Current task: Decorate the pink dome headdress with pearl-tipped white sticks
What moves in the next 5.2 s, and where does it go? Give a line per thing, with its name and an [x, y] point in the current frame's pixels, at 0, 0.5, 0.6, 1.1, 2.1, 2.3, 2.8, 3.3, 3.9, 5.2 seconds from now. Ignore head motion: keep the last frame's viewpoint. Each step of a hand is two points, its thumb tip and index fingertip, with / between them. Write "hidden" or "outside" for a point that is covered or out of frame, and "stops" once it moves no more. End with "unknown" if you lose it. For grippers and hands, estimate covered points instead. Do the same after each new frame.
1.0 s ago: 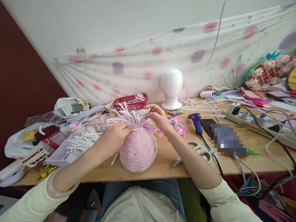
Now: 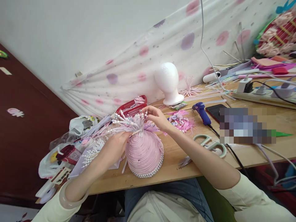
thin white stick: [136, 133] [136, 132] [137, 133] [135, 129] [132, 136] [133, 137] [133, 135] [135, 139] [135, 132] [136, 130]
left hand: [126, 138]/[135, 135] [126, 136]/[134, 136] [128, 137]/[134, 138] [127, 134]/[132, 134] [121, 141]/[124, 144] [122, 141]/[125, 143] [122, 141]/[126, 143] [124, 143]/[127, 146] [124, 138]/[126, 138] [127, 134]/[128, 136]

